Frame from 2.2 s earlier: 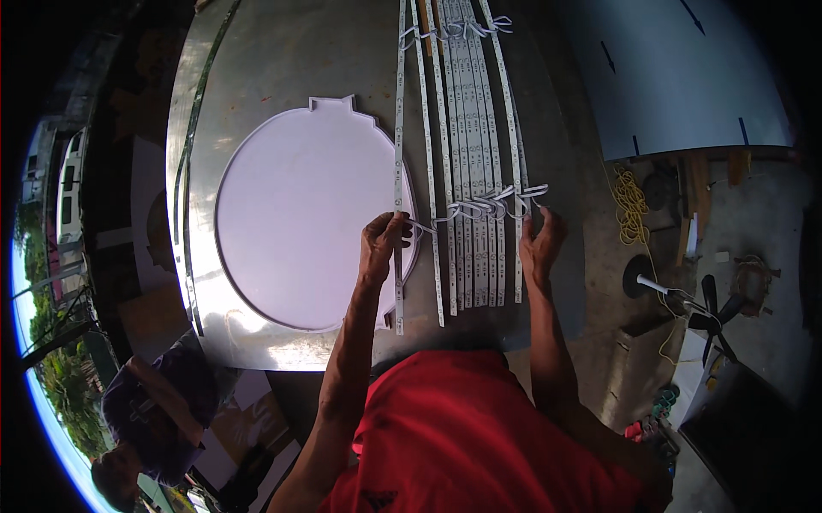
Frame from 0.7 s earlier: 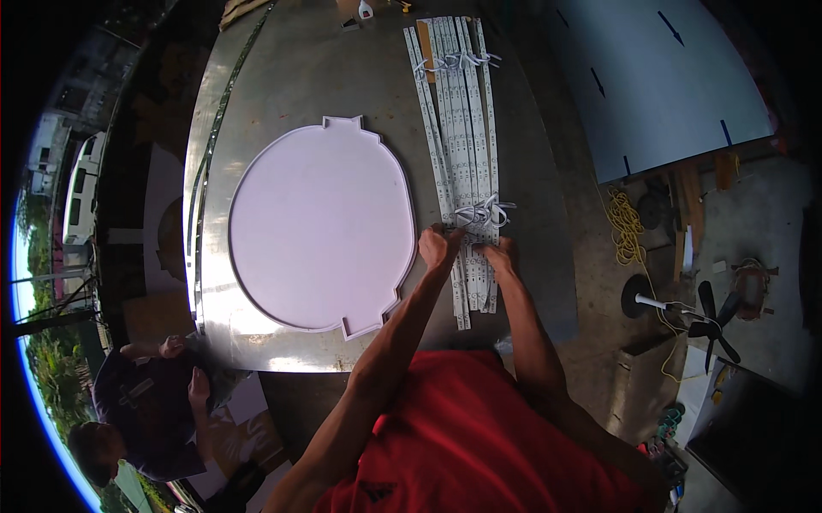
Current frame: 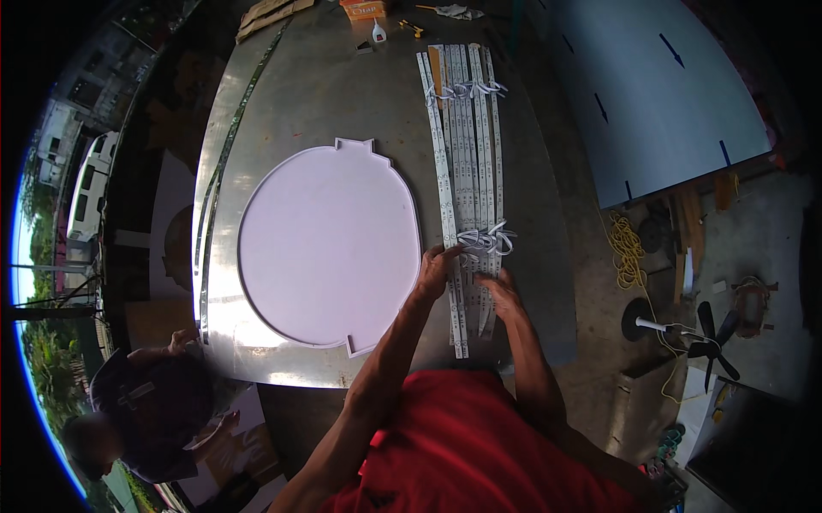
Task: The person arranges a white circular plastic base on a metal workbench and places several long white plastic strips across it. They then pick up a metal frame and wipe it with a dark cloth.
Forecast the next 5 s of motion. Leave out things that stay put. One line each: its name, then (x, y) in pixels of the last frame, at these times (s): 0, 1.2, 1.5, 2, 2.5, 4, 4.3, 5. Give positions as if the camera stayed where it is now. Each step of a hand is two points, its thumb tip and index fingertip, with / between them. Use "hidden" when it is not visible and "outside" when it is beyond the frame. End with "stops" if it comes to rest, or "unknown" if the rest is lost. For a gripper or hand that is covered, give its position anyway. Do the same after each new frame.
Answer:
bundle of wired white strips: (467, 180) (461, 253) (448, 254) (382, 256) (409, 247) (437, 262) (460, 257) (460, 264)
long white strip: hidden hidden hidden hidden hidden (334, 337) (348, 305) (341, 304)
long white strip: hidden hidden hidden hidden hidden (356, 321) (355, 311) (318, 331)
left hand: (458, 248)/(461, 250) (440, 335)/(443, 332) (420, 334)/(418, 329) (364, 333)/(366, 335) (339, 330)/(350, 335) (349, 376)/(357, 377) (309, 331)/(307, 323) (337, 287)/(334, 255)
right hand: (475, 277)/(481, 263) (451, 365)/(452, 350) (428, 365)/(431, 346) (387, 350)/(387, 331) (445, 334)/(443, 321) (373, 387)/(382, 377) (375, 388)/(388, 380) (368, 403)/(372, 395)

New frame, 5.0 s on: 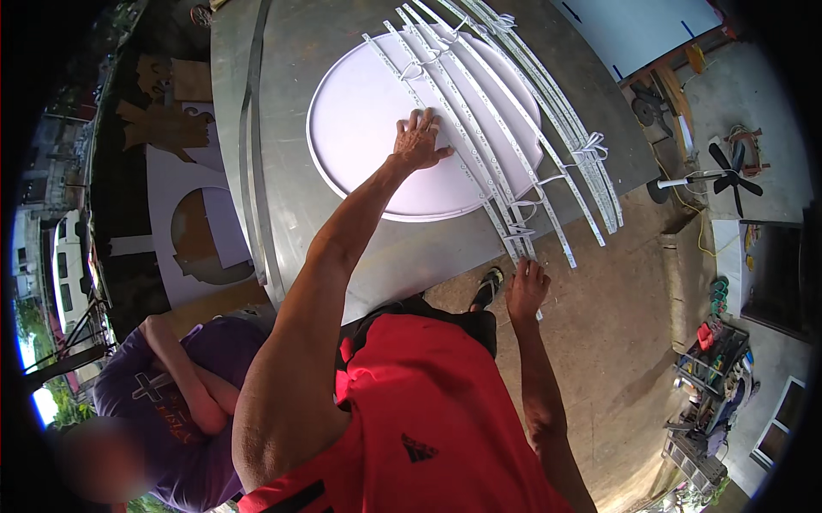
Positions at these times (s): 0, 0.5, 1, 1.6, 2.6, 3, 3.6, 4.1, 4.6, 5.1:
long white strip: (462, 167) (438, 178) (423, 211) (419, 219) (419, 219) (416, 216) (411, 226) (405, 229) stops
left hand: (451, 152)/(436, 124) (438, 188)/(422, 153) (425, 215)/(408, 182) (419, 221)/(404, 185) (422, 224)/(405, 191) (418, 225)/(405, 196) (408, 232)/(402, 210) (374, 184)/(352, 155) (376, 191)/(356, 164) (367, 179)/(361, 171)
right hand: (517, 276)/(524, 259) (512, 303)/(513, 284) (502, 328)/(500, 312) (491, 330)/(494, 319) (460, 278)/(458, 254) (461, 280)/(460, 259) (458, 288)/(454, 274) (453, 293)/(448, 280) (451, 297)/(444, 285) (461, 301)/(454, 286)

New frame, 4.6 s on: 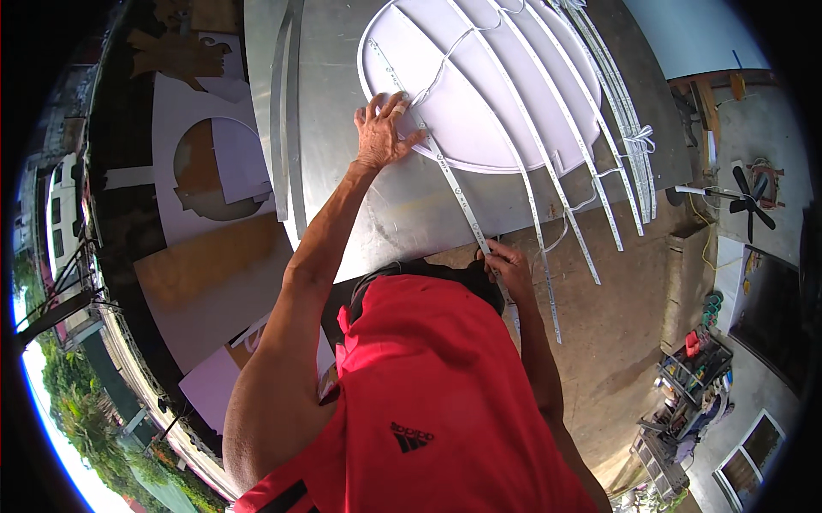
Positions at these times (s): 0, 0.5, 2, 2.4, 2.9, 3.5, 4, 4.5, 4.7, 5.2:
long white strip: (450, 176) (449, 174) (437, 160) (441, 167) (440, 166) (441, 159) (440, 163) (437, 161) stops
long white strip: (521, 167) (521, 167) (521, 167) (521, 167) (521, 167) (521, 167) (521, 167) (506, 151) stops
left hand: (425, 133)/(407, 101) (415, 119)/(410, 110) (408, 118)/(404, 109) stops
right hand: (488, 256)/(481, 243) (497, 262)/(492, 246) (484, 240)/(481, 249) (484, 241)/(480, 249) (515, 66)/(484, 82) (589, 89)/(594, 126) (589, 123)/(576, 120) (516, 187)/(518, 171) (518, 185)/(519, 168) (571, 171)/(589, 157)

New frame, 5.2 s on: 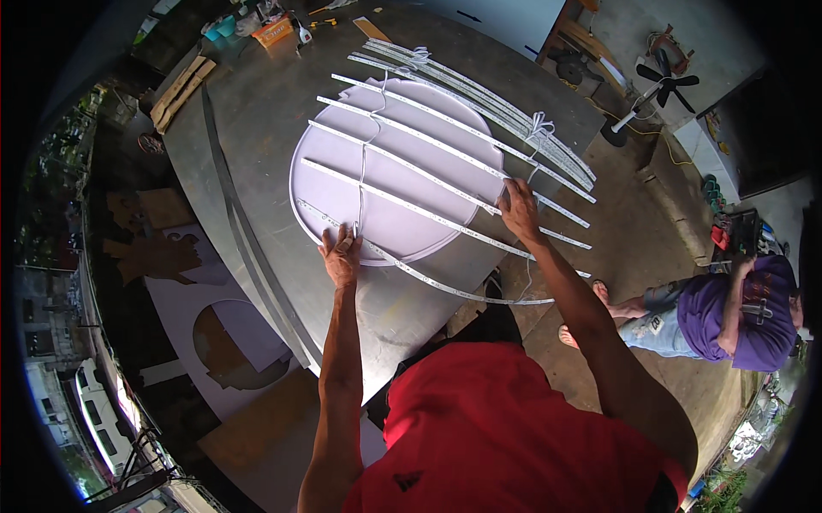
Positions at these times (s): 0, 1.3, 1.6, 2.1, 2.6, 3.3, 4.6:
right hand: (500, 200)/(505, 179) (491, 214)/(505, 167) (491, 213)/(505, 169) (433, 335)/(434, 336) (450, 328)/(448, 324) (505, 270)/(506, 265) (505, 188)/(513, 180)

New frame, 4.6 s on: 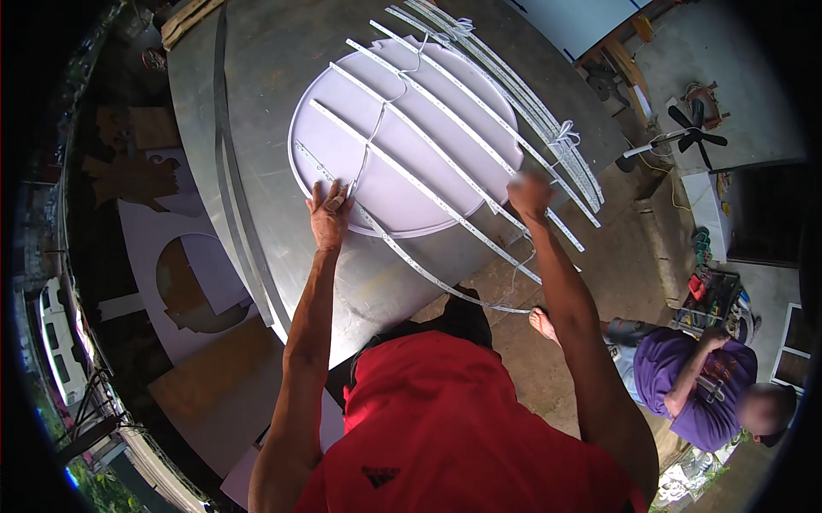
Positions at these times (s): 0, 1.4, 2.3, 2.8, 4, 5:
long white strip: (448, 209) (448, 209) (448, 209) (448, 209) (448, 209) (443, 192)
left hand: (351, 200)/(346, 187) (354, 201)/(350, 187) (363, 205)/(350, 186) (364, 205)/(352, 185) (357, 208)/(350, 188) (368, 207)/(350, 186)
right hand: (515, 184)/(525, 178) (447, 282)/(450, 285) (381, 220)/(388, 224) (381, 218)/(390, 223) (383, 220)/(393, 224) (444, 190)/(448, 187)

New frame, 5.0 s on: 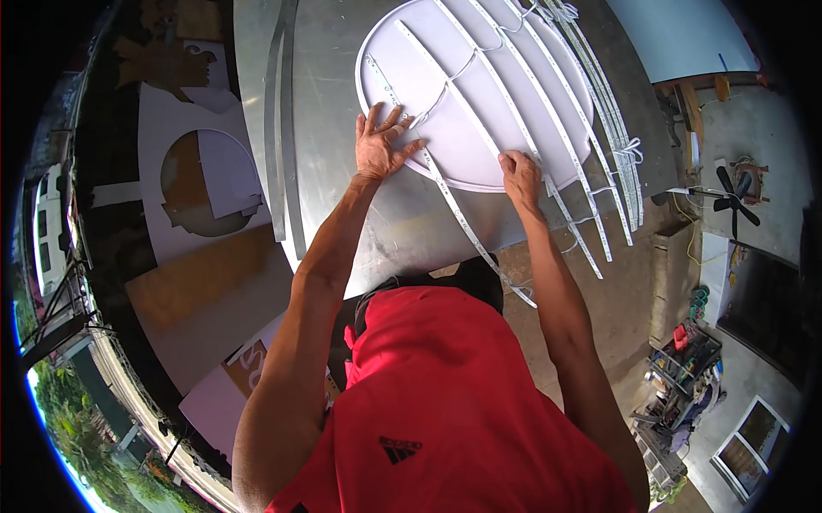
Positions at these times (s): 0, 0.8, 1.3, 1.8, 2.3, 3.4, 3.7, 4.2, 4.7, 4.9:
long white strip: (501, 156) (480, 159) (479, 163) stops
right hand: (506, 155)/(510, 153) (481, 157)/(485, 164) (478, 159)/(482, 166) (476, 162)/(484, 167) (476, 163)/(483, 166) (487, 178)/(483, 168) stops

